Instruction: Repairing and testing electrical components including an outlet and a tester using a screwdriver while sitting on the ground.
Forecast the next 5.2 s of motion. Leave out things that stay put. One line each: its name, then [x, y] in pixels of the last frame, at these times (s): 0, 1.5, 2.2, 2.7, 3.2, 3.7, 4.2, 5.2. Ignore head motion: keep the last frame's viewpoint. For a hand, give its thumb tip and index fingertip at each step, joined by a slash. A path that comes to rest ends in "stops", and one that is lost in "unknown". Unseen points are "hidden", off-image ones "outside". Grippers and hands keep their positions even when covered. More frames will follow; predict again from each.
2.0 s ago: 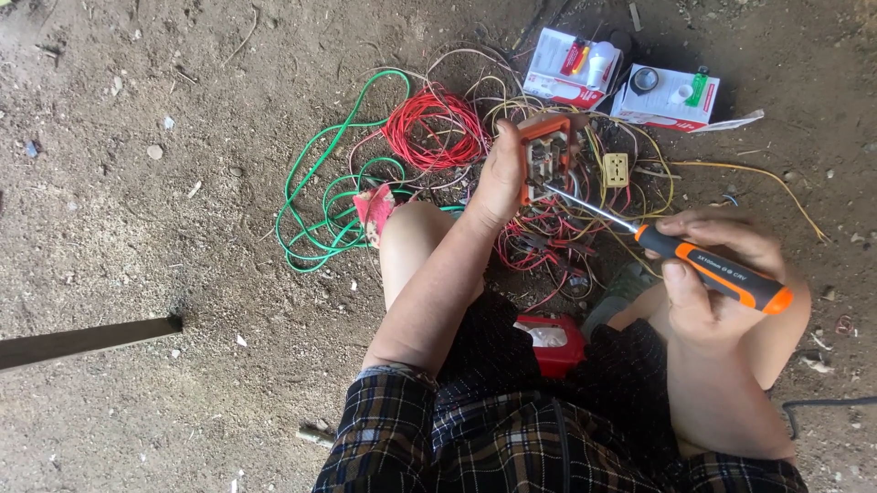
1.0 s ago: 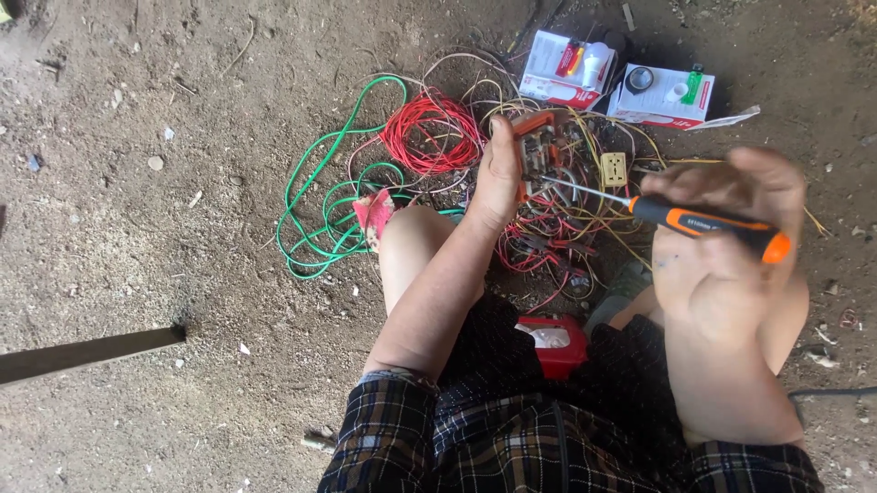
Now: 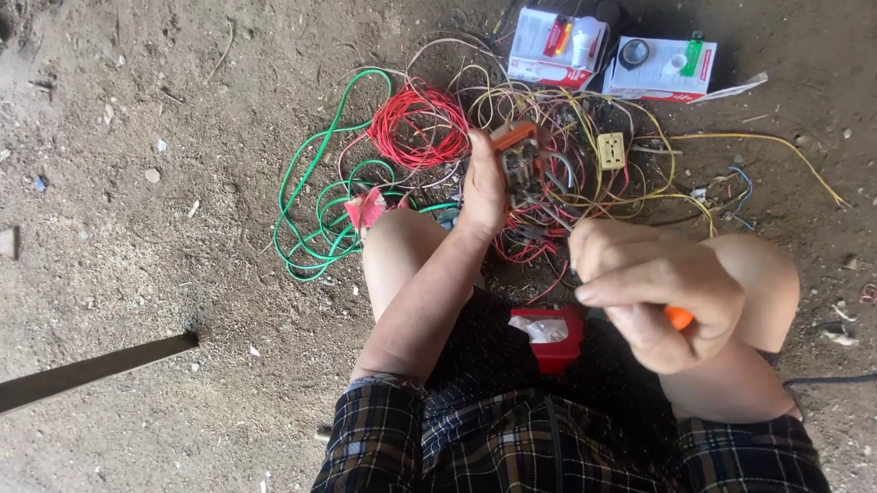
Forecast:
orange electrical outlet with exposed contacts: [519, 162] [523, 173] [525, 174] [517, 158] [508, 155] [565, 141] [537, 123] [518, 122]
orange and black screwdriver: [603, 260] [669, 210] [638, 242] [659, 226] [540, 187] [617, 166] [703, 175] [603, 458]
left hand: [471, 136]/[532, 123] [462, 126]/[550, 132] [467, 126]/[557, 131] [471, 122]/[525, 85] [456, 112]/[495, 93] [538, 140]/[557, 135] [494, 108]/[546, 118] [476, 99]/[528, 128]
right hand: [595, 294]/[589, 306] [779, 205]/[766, 185] [652, 268]/[653, 272] [744, 264]/[735, 242] [528, 187]/[528, 146] [576, 143]/[581, 119] [702, 181]/[766, 153] outside

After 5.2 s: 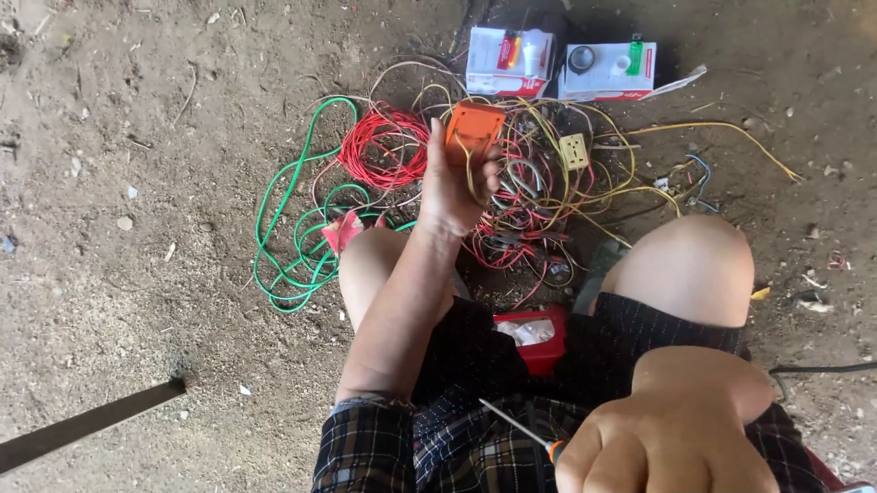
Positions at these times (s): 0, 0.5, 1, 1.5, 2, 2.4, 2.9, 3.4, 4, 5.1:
orange electrical outlet with exposed contacts: [474, 133] [474, 133] [484, 131] [533, 165] [508, 177] [503, 176] [498, 170] [499, 169] [503, 169] [494, 165]
orange and black screwdriver: [559, 451] [561, 445] [587, 379] [699, 214] [657, 211] [592, 218] [624, 189] [607, 199] [592, 213] [567, 222]
left hand: [429, 116]/[485, 137] [429, 117]/[478, 140] [446, 124]/[486, 119] [521, 177]/[510, 146] [472, 138]/[519, 117] [458, 136]/[518, 130] [446, 131]/[512, 132] [447, 131]/[513, 132] [457, 135]/[507, 139] [447, 131]/[497, 134]
right hand: outside outside outside [758, 242]/[824, 238] [695, 226]/[771, 221] [599, 240]/[659, 210] [638, 194]/[726, 134] [627, 201]/[692, 165] [604, 235]/[642, 185] [590, 247]/[601, 235]

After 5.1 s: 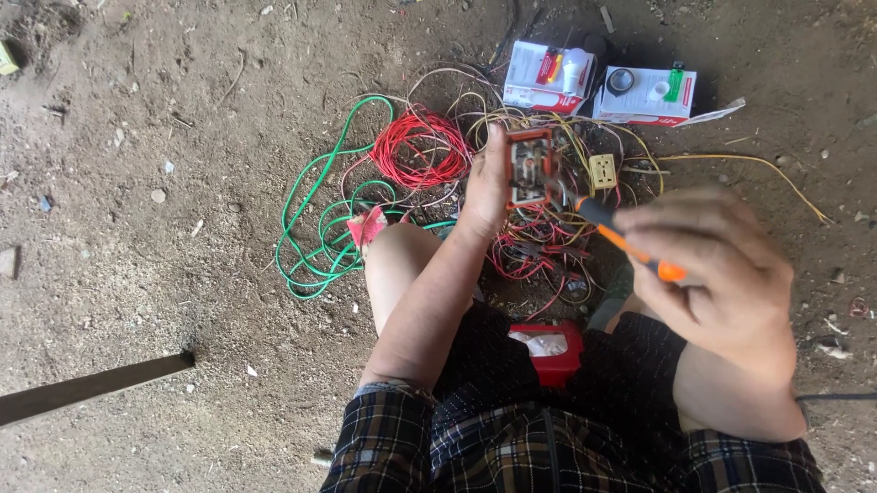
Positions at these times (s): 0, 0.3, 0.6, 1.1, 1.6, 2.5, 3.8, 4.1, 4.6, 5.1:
orange electrical outlet with exposed contacts: [529, 167] [517, 165] [521, 170] [525, 172] [528, 176] [528, 169] [527, 193] [543, 204] [531, 184] [533, 182]
orange and black screwdriver: [608, 223] [638, 203] [641, 201] [637, 205] [642, 200] [609, 196] [617, 232] [607, 235] [639, 187] [654, 204]
left hand: [489, 129]/[535, 139] [473, 124]/[532, 127] [477, 125]/[538, 134] [488, 125]/[545, 140] [494, 131]/[543, 146] [513, 139]/[537, 143] [506, 138]/[552, 167] [533, 159]/[562, 181] [504, 137]/[549, 158] [503, 137]/[542, 157]
right hand: [626, 251]/[643, 237] [660, 235]/[698, 205] [662, 228]/[706, 205] [653, 234]/[695, 203] [636, 221]/[726, 198] [611, 221]/[657, 184] [618, 269]/[635, 227] [596, 259]/[626, 212] [634, 196]/[706, 165] [662, 225]/[738, 194]

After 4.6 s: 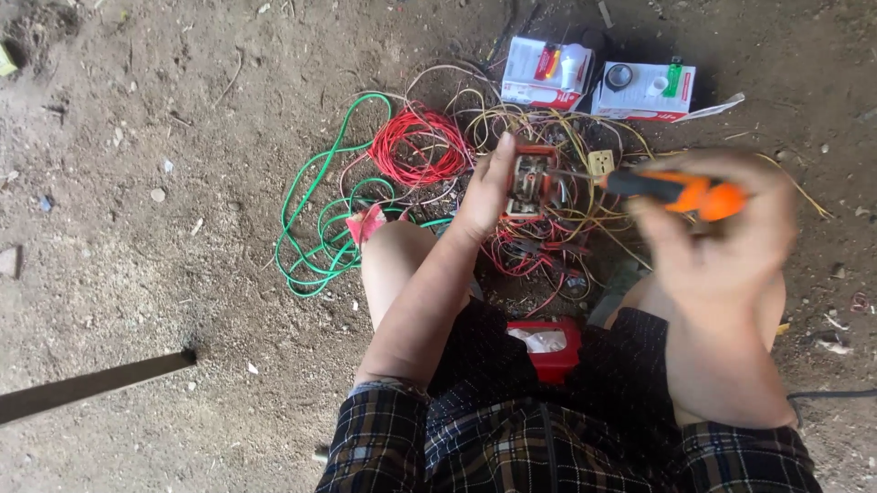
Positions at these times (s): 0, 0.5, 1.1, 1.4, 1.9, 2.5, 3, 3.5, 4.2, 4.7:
orange electrical outlet with exposed contacts: [530, 182] [532, 180] [520, 173] [516, 171] [528, 186] [522, 182] [533, 182] [531, 185] [535, 196] [535, 195]
orange and black screwdriver: [636, 185] [651, 202] [629, 210] [716, 203] [667, 197] [627, 237] [639, 228] [611, 240] [668, 178] [672, 163]
left hand: [503, 135]/[548, 156] [501, 135]/[541, 155] [494, 125]/[541, 145] [488, 130]/[528, 145] [501, 136]/[541, 161] [490, 133]/[535, 152] [509, 139]/[548, 150] [504, 140]/[549, 157] [519, 153]/[559, 170] [511, 149]/[559, 166]
right hand: [632, 194]/[703, 163] [659, 224]/[734, 192] [640, 234]/[706, 202] [778, 221]/[786, 193] [686, 220]/[766, 174] [619, 268]/[669, 233] [642, 261]/[713, 226] [605, 279]/[647, 240] [699, 173]/[760, 139] [718, 157]/[767, 121]

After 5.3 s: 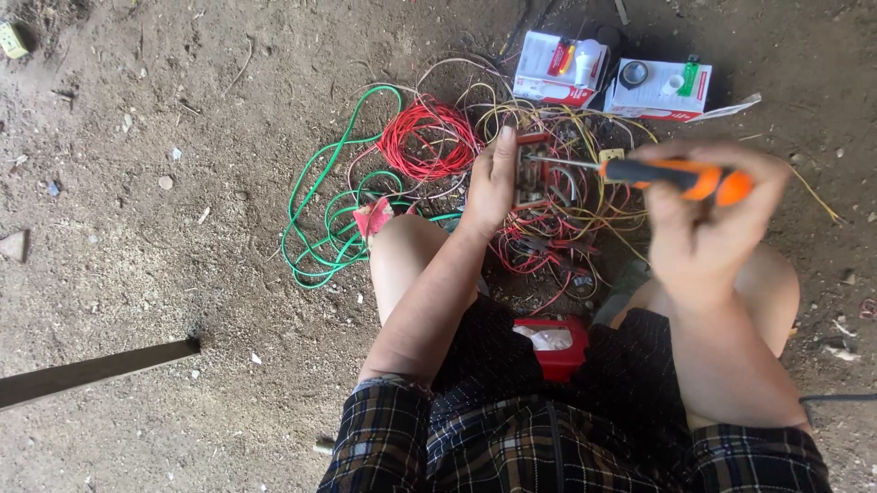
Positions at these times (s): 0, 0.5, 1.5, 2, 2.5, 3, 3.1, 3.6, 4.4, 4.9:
orange electrical outlet with exposed contacts: [530, 171] [527, 167] [505, 146] [523, 158] [520, 151] [517, 152] [518, 151] [517, 149] [522, 153] [528, 159]
orange and black screwdriver: [636, 173] [571, 237] [731, 173] [668, 193] [591, 238] [621, 209] [622, 207] [605, 227] [630, 237] [639, 230]
left hand: [506, 131]/[542, 145] [504, 131]/[531, 147] [470, 104]/[503, 132] [484, 117]/[530, 124] [488, 119]/[526, 118] [474, 116]/[522, 121] [476, 116]/[523, 119] [473, 115]/[520, 119] [480, 116]/[526, 116] [482, 117]/[542, 124]
right hand: [654, 181]/[710, 153] [550, 251]/[565, 232] [770, 215]/[791, 177] [699, 218]/[765, 173] [576, 275]/[611, 237] [623, 233]/[676, 199] [628, 233]/[679, 195] [598, 256]/[630, 227] [625, 263]/[672, 236] [643, 263]/[708, 226]

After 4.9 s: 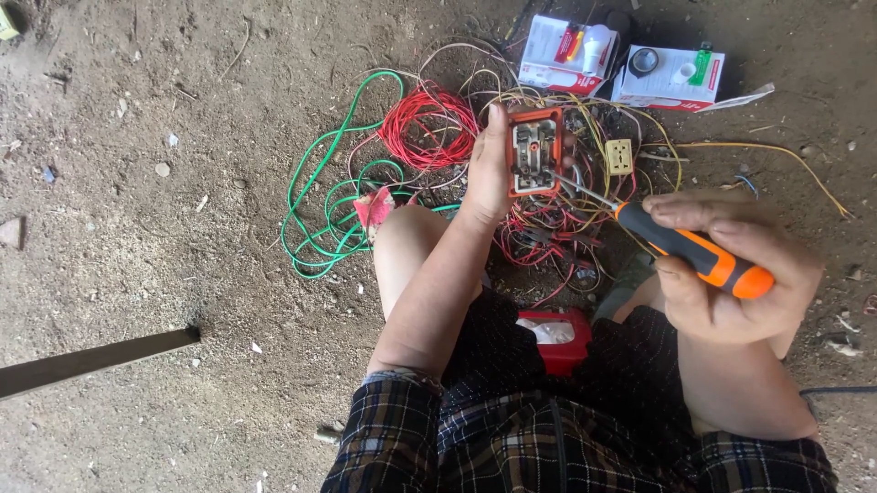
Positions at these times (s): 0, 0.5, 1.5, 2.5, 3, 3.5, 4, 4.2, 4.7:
orange electrical outlet with exposed contacts: [536, 152] [540, 156] [529, 151] [522, 150] [535, 152] [545, 166] [540, 158] [514, 140] [513, 143]
orange and black screwdriver: [655, 230] [633, 244] [677, 240] [651, 228] [632, 228] [644, 223] [638, 223] [606, 227] [627, 213]
left hand: [489, 107]/[551, 115] [508, 116]/[551, 122] [486, 107]/[539, 111] [477, 104]/[543, 111] [511, 126]/[540, 119] [526, 134]/[555, 138] [512, 117]/[556, 123] [470, 104]/[521, 103] [470, 102]/[526, 102]
right hand: [657, 264]/[730, 228] [630, 285]/[650, 247] [685, 251]/[744, 216] [650, 255]/[682, 208] [597, 245]/[656, 214] [625, 241]/[668, 206] [616, 242]/[656, 205] [582, 246]/[615, 217] [610, 230]/[642, 197]

